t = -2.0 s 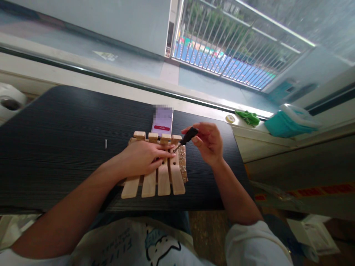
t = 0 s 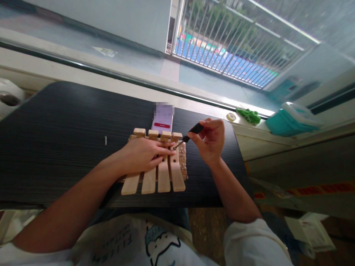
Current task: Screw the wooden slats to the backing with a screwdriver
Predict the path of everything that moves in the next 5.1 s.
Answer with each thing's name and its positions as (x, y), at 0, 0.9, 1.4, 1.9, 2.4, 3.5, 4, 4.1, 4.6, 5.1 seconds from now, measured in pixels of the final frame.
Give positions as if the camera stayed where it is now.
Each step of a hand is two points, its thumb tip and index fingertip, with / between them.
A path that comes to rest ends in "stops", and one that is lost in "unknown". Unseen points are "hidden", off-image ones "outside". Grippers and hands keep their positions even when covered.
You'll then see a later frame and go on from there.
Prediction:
right hand: (187, 134)/(199, 126) (188, 136)/(183, 125) (187, 136)/(184, 124) (186, 136)/(187, 124) (184, 138)/(190, 126) (194, 136)/(185, 130) (192, 138)/(186, 132) (191, 138)/(186, 132) (186, 136)/(187, 128) (183, 137)/(191, 129)

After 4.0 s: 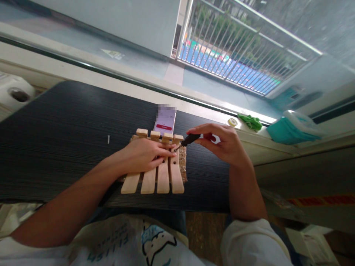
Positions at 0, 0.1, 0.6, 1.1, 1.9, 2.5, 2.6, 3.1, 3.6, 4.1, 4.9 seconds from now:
right hand: (194, 141)/(188, 134) (192, 141)/(187, 134) (187, 138)/(189, 131) (185, 139)/(193, 132) (191, 137)/(190, 130) (192, 139)/(186, 128) (191, 138)/(184, 132) (188, 139)/(186, 129) (186, 140)/(189, 130) (184, 140)/(193, 132) (189, 139)/(190, 130)

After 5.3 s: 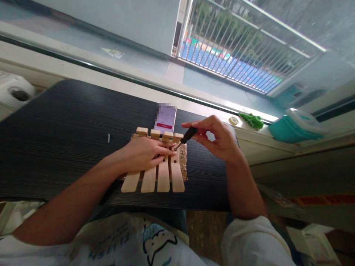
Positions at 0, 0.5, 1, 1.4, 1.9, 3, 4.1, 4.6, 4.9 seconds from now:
right hand: (193, 137)/(192, 129) (191, 138)/(184, 129) (187, 139)/(186, 129) (184, 138)/(189, 128) (184, 137)/(193, 127) (194, 134)/(191, 129) (190, 134)/(185, 128) (188, 135)/(186, 127) (184, 134)/(184, 126)

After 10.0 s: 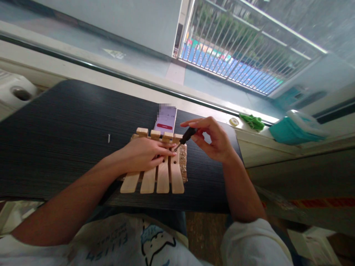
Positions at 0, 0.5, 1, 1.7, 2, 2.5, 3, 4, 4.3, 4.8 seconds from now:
right hand: (192, 136)/(188, 128) (187, 140)/(181, 132) (185, 139)/(186, 128) (183, 134)/(189, 126) (183, 135)/(188, 126) (193, 134)/(190, 129) (192, 134)/(185, 124) (187, 136)/(187, 128) (186, 134)/(191, 127) (184, 134)/(192, 125)

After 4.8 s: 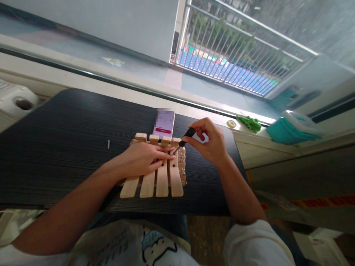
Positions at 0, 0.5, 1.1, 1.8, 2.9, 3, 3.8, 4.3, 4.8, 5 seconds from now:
right hand: (182, 137)/(189, 129) (182, 137)/(186, 131) (181, 136)/(185, 131) (183, 136)/(183, 131) (186, 139)/(178, 131) (186, 138)/(179, 131) (184, 138)/(180, 130) (180, 140)/(183, 131) (182, 139)/(185, 128) (181, 139)/(182, 132)

